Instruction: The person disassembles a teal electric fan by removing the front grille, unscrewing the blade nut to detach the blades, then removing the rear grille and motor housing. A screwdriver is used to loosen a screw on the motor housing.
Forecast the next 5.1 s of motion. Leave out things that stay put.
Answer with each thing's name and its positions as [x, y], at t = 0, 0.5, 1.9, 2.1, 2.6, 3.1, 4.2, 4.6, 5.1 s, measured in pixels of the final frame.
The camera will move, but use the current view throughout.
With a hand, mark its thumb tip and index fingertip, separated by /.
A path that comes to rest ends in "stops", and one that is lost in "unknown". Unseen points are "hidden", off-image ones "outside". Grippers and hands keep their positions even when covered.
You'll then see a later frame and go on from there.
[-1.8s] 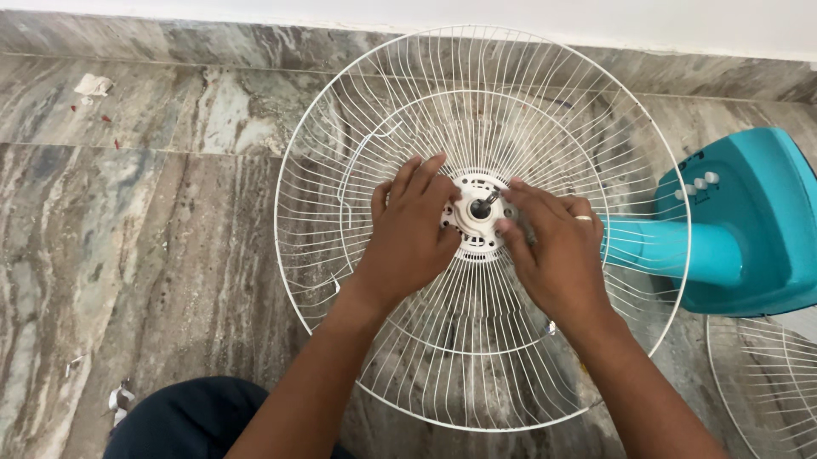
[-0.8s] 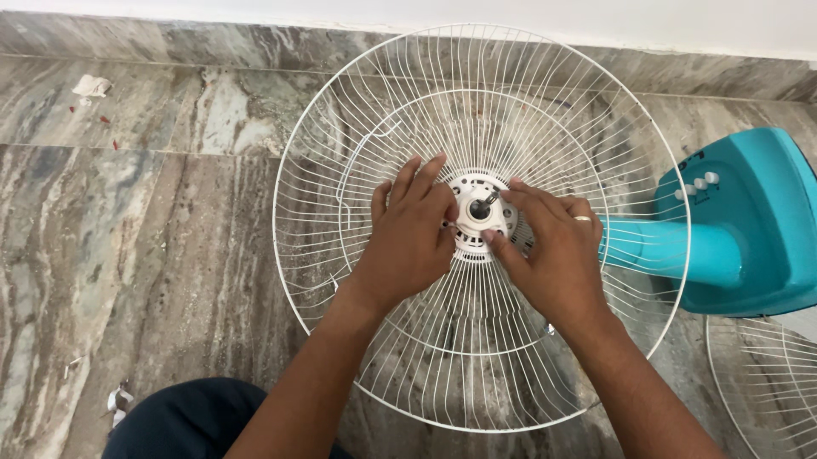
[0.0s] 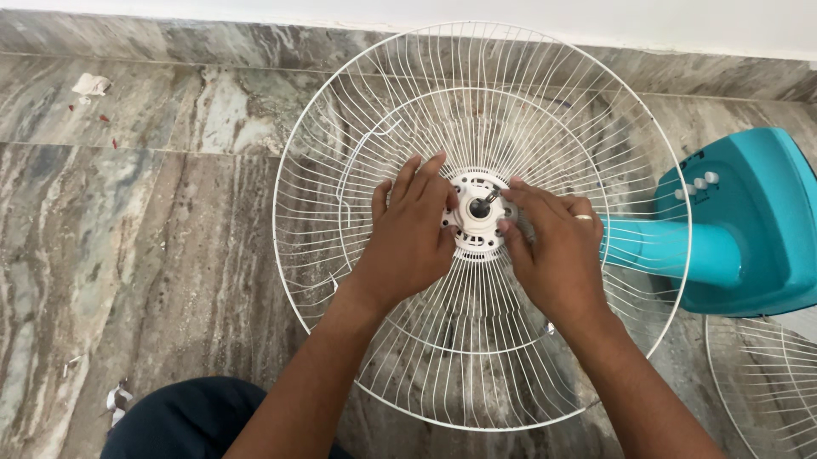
left hand: [446, 227]/[450, 203] [450, 226]/[449, 208] [447, 227]/[470, 175] [447, 230]/[458, 191] [448, 229]/[473, 178] [449, 229]/[459, 192] [448, 227]/[469, 171] [448, 227]/[457, 192] [448, 226]/[467, 169]
right hand: [499, 227]/[506, 195] [487, 235]/[505, 195] [500, 224]/[505, 193] [486, 236]/[506, 196] [495, 227]/[504, 195] [483, 236]/[505, 196] [497, 224]/[502, 195] [479, 240]/[504, 197] [489, 233]/[502, 198]

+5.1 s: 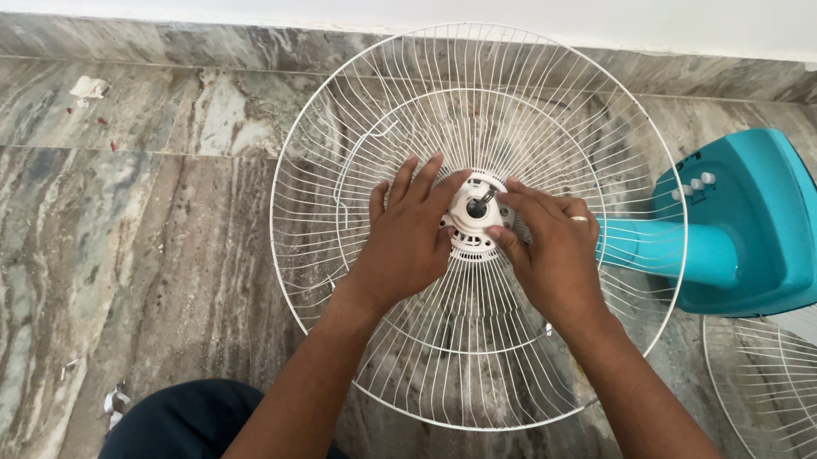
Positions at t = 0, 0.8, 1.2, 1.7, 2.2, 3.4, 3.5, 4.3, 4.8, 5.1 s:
left hand: [445, 228]/[463, 171] [447, 228]/[452, 192] [443, 228]/[454, 179] [445, 228]/[470, 177] [445, 228]/[453, 191] [447, 230]/[451, 195] [444, 230]/[453, 190] [440, 232]/[458, 186] [443, 229]/[462, 173] [441, 230]/[463, 183]

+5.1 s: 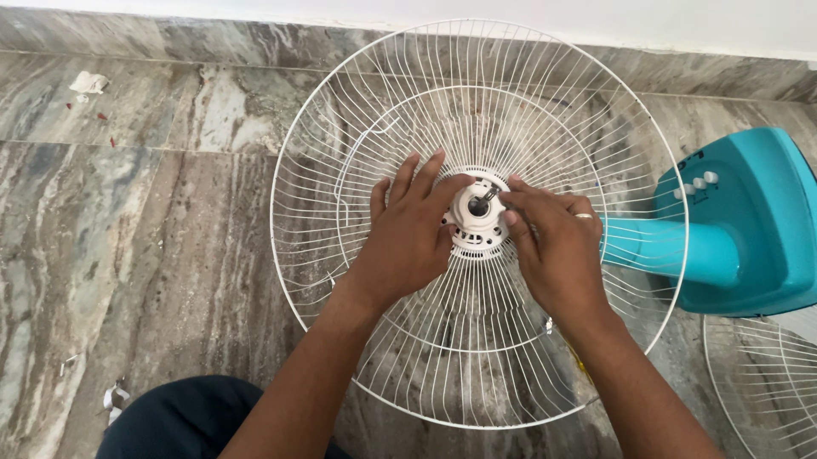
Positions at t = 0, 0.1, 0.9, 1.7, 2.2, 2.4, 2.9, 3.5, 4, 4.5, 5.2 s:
left hand: [446, 227]/[468, 180] [444, 228]/[459, 187] [448, 227]/[473, 179] [449, 227]/[468, 165] [451, 227]/[454, 190] [447, 226]/[457, 170] [444, 229]/[460, 188] [449, 228]/[472, 176] [447, 227]/[459, 173] [448, 228]/[457, 189] [449, 228]/[467, 182]
right hand: [497, 224]/[502, 197] [485, 238]/[504, 200] [502, 222]/[505, 198] [495, 230]/[505, 198] [484, 242]/[507, 200] [491, 232]/[504, 196] [478, 246]/[506, 201] [495, 224]/[503, 195] [487, 235]/[504, 197] [491, 235]/[506, 197] [479, 250]/[505, 198]

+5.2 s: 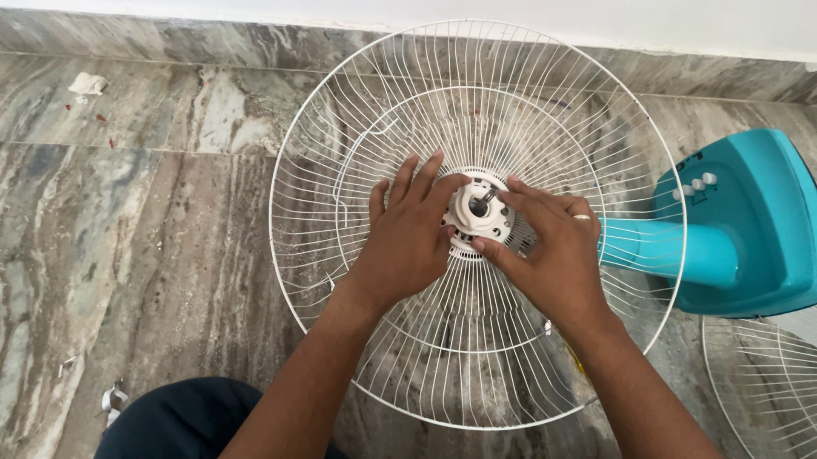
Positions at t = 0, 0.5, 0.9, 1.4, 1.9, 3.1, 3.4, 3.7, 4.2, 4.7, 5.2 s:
white plastic lock nut: [477, 208] [477, 208] [479, 207] [479, 203] [477, 210] [554, 201] [804, 269] outside outside outside outside
left hand: [446, 228]/[463, 183] [443, 228]/[457, 187] [445, 226]/[458, 186] [449, 229]/[455, 192] [473, 225]/[469, 211] [528, 223]/[537, 180] [733, 283]/[770, 234] outside outside outside outside
right hand: [476, 250]/[501, 198] [486, 236]/[499, 192] [497, 226]/[500, 198] [501, 217]/[498, 193] [497, 223]/[496, 192] [557, 225]/[553, 183] [763, 285]/[762, 232] outside outside outside outside

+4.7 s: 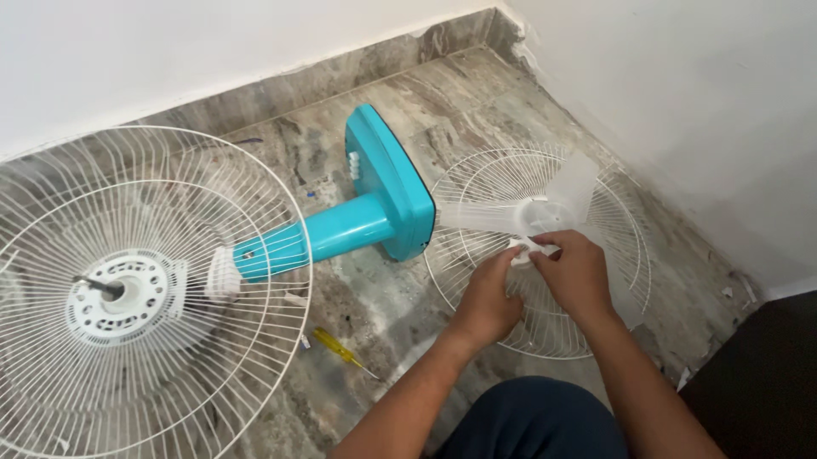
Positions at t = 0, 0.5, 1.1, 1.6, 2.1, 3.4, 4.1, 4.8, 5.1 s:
white plastic lock nut: [531, 250] [521, 250] [509, 250] stops
white wire rear fan grille: [121, 296] [121, 296] [121, 296] [121, 296] [121, 296] [127, 276] [104, 267] [175, 233] [294, 226]
left hand: [520, 298]/[520, 246] [422, 253]/[407, 210] [51, 344]/[17, 310] [124, 330]/[79, 284] [2, 344]/outside outside outside outside outside
right hand: [532, 254]/[537, 237] [457, 219]/[462, 199] [185, 292]/[191, 269] [138, 336]/[151, 251] [155, 337]/[158, 257] [241, 242]/[260, 189] [212, 213]/[237, 172] [299, 190]/[332, 140] [440, 187]/[469, 147]

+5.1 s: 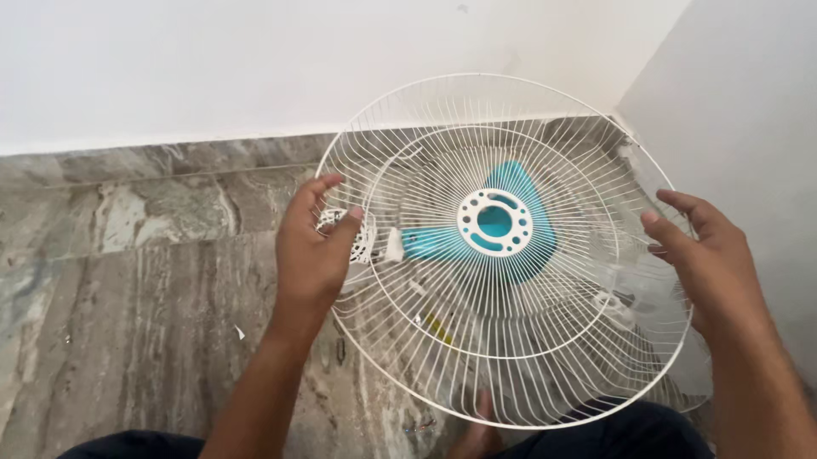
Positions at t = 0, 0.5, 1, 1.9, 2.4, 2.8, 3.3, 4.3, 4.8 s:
white wire rear fan grille: [494, 222] [619, 239] [683, 275] [652, 289] [636, 295] stops
teal fan body with white motor: [449, 242] [449, 242] [449, 242] [449, 242] [449, 242] [449, 242] [449, 242] [463, 229] [464, 236]
left hand: [358, 210]/[338, 175] [509, 223]/[491, 178] [612, 224]/[621, 201] [638, 254]/[630, 223] [562, 228]/[565, 203] [393, 238]/[379, 195] [330, 275]/[304, 233] [330, 263]/[312, 228] [328, 268]/[313, 239]
right hand: [645, 217]/[660, 198] [806, 282]/[815, 246] outside [749, 316]/[793, 328] [680, 255]/[705, 253] [494, 254]/[501, 226] [400, 268]/[404, 218] [383, 277]/[384, 219] [381, 277]/[384, 225]

